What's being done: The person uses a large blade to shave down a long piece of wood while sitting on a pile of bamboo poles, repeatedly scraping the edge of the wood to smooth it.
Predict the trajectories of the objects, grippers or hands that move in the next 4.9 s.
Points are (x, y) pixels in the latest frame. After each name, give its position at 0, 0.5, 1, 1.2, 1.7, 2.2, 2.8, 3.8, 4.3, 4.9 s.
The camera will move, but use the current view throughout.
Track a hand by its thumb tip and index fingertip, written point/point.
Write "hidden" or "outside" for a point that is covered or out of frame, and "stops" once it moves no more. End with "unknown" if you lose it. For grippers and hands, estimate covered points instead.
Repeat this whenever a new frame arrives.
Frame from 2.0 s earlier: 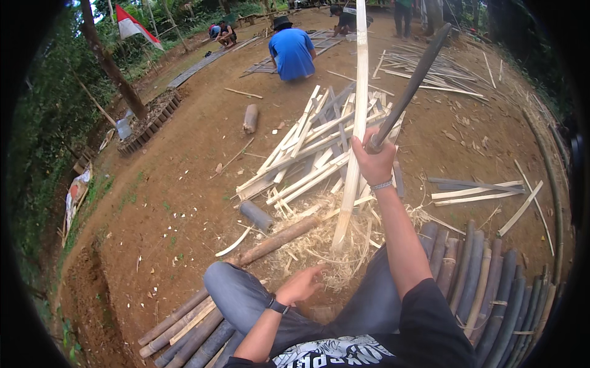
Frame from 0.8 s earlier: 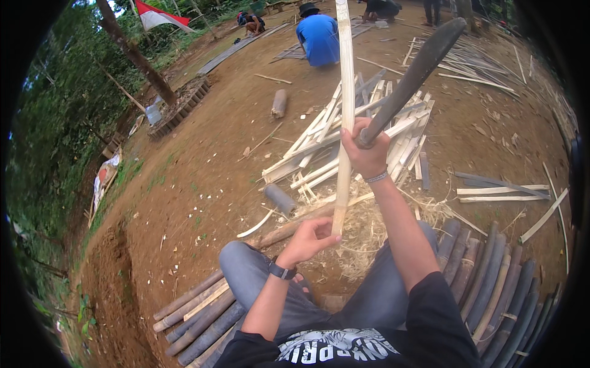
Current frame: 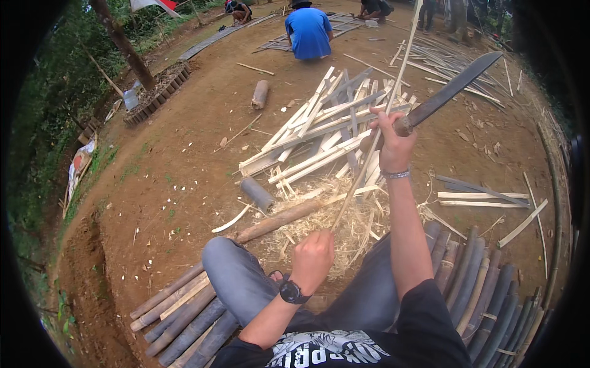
machete: (444, 94) (436, 91) (385, 95) (353, 106) (266, 141) (308, 169) (292, 189) (285, 218) stops
long split bamboo strip: (388, 109) (372, 110) (333, 97) (316, 98) (179, 147) (204, 192) (209, 193) (220, 187) (217, 195) (217, 194)
left hand: (333, 237)/(328, 237) (303, 204)/(284, 184) outside/(353, 24) outside (118, 83)/(130, 103) (163, 167)/(177, 182) (161, 174)/(176, 186) (150, 181)/(174, 179) (143, 185)/(165, 184) unknown
right hand: (380, 114)/(388, 125) (358, 126)/(370, 129) (312, 155)/(326, 155) (308, 164)/(319, 163) (287, 184)/(293, 180) (324, 206)/(342, 214) (300, 216)/(314, 232) (292, 237)/(289, 257) (290, 233)/(287, 252) (285, 234)/(284, 252)

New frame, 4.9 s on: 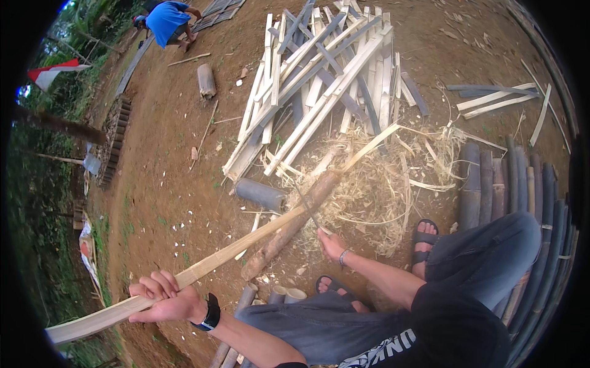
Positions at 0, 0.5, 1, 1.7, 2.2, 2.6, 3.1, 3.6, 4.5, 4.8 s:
machete: (307, 207) (315, 203) (314, 206) (305, 213) (313, 207) (306, 210) (306, 210) (298, 214) (286, 219) (289, 212)
long split bamboo strip: (215, 257) (216, 256) (216, 255) (217, 257) (217, 259) (216, 255) (212, 257) (214, 263) stops
right hand: (319, 230)/(327, 251) (324, 226)/(328, 247) (325, 230)/(334, 251) (320, 234)/(329, 255) (321, 230)/(324, 254) (319, 238)/(328, 255) (319, 236)/(327, 254) (310, 238)/(320, 260) (304, 247)/(311, 266) (306, 245)/(310, 266)

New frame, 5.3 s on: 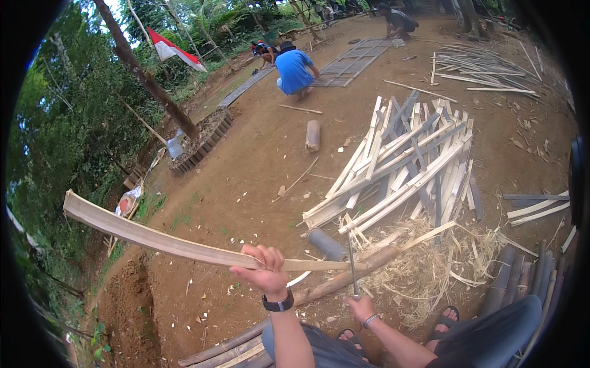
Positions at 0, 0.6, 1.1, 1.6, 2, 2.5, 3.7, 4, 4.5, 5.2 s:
machete: (352, 265) (454, 187) (497, 138) (504, 139) (507, 137) (500, 147) (494, 152) (494, 149) (490, 152) (394, 234)
long split bamboo strip: (281, 264) (263, 265) (340, 253) (355, 255) (358, 256) (342, 259) (331, 263) (321, 264) (315, 269) (266, 276)
left hand: (227, 268)/(258, 262) (183, 293)/(205, 282) (198, 275)/(217, 272) (193, 271)/(208, 275) (191, 273)/(202, 276) (192, 271)/(204, 265) (189, 273)/(205, 269) (190, 275)/(205, 270) (184, 280)/(197, 277) (191, 291)/(216, 280)
right hand: (344, 299)/(351, 311) (462, 251)/(469, 256) (483, 202)/(484, 202) (485, 209)/(492, 198) (487, 212)/(495, 205) (486, 213)/(493, 212) (483, 213)/(489, 219) (483, 213)/(489, 210) (479, 214)/(484, 207) (414, 268)/(430, 273)

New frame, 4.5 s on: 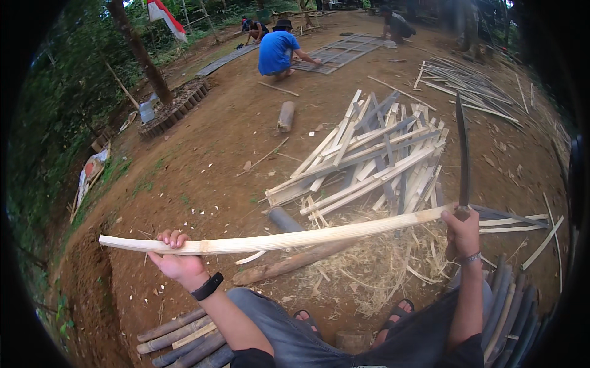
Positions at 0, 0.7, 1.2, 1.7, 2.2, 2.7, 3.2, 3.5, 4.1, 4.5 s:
machete: (464, 158) (359, 219) (319, 253) (334, 255) (335, 258) (312, 261) (330, 249) (297, 252) (337, 250) (339, 254)
long split bamboo strip: (281, 241) (231, 245) (249, 240) (245, 239) (242, 237) (244, 238) (248, 237) (243, 237) (256, 241) (261, 240)
left hand: (148, 246)/(161, 242) (155, 256)/(181, 246) (182, 239)/(206, 234) (172, 237)/(198, 233) (175, 232)/(197, 232) (181, 232)/(202, 240) (186, 232)/(211, 241) (185, 232)/(207, 237) (208, 250)/(215, 250) (199, 250)/(216, 241)
right hand: (445, 212)/(451, 207) (376, 255)/(390, 262) (332, 276)/(330, 294) (341, 277)/(345, 293) (338, 280)/(339, 298) (317, 285)/(315, 302) (322, 274)/(314, 290) (302, 277)/(299, 293) (331, 272)/(324, 290) (332, 276)/(327, 293)

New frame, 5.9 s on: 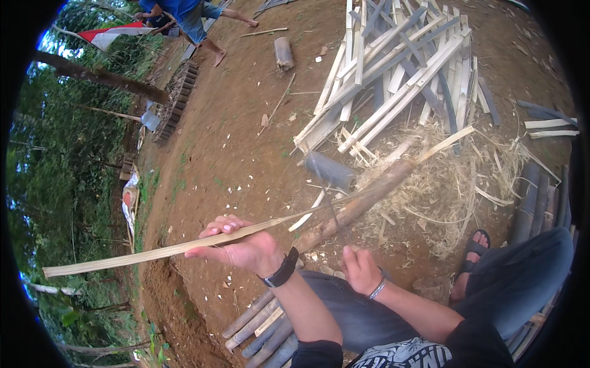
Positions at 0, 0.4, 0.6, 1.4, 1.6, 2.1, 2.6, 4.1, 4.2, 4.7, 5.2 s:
machete: (336, 219) (328, 209) (311, 203) (323, 196) (387, 192) (375, 196) (362, 199) (286, 219) (346, 217) (372, 194) (350, 206)
long split bamboo strip: (254, 228) (259, 224) (260, 226) (267, 222) (268, 222) (267, 223) (268, 223) (271, 234) (271, 236) (270, 232) (272, 230)
left hand: (188, 257)/(219, 235) (187, 251)/(208, 232) (187, 253)/(206, 232) (184, 250)/(207, 234) (184, 252)/(209, 236) (185, 251)/(210, 236) (183, 252)/(207, 236) (195, 276)/(231, 248) (192, 278)/(231, 250) (189, 275)/(227, 248) (187, 271)/(222, 246)
right hand: (341, 251)/(340, 263) (339, 247)/(340, 258) (342, 249)/(345, 260) (352, 240)/(351, 256) (381, 220)/(379, 242) (377, 223)/(374, 246) (369, 226)/(366, 251) (334, 263)/(337, 272) (356, 246)/(361, 269) (365, 234)/(367, 261) (360, 234)/(359, 259)

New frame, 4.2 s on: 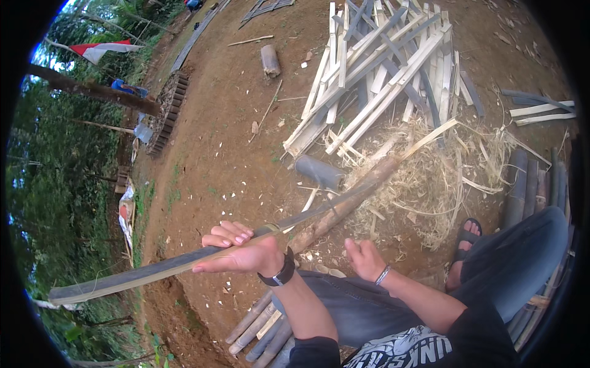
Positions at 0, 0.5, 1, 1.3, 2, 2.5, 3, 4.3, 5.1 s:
machete: (334, 213) (358, 191) (338, 204) (371, 192) (352, 201) (343, 203) (321, 200) (351, 205) (349, 201)
left hand: (192, 274)/(226, 247) (189, 271)/(222, 245) (187, 268)/(218, 244) (183, 263)/(216, 240) (182, 263)/(214, 246) (181, 266)/(212, 247) (180, 264)/(211, 246) (178, 265)/(209, 245) (177, 264)/(206, 242)
right hand: (345, 240)/(352, 262) (354, 229)/(358, 255) (349, 229)/(351, 254) (368, 222)/(368, 246) (362, 223)/(371, 243) (352, 227)/(359, 253) (349, 231)/(356, 254) (367, 219)/(373, 241) (362, 223)/(368, 245)

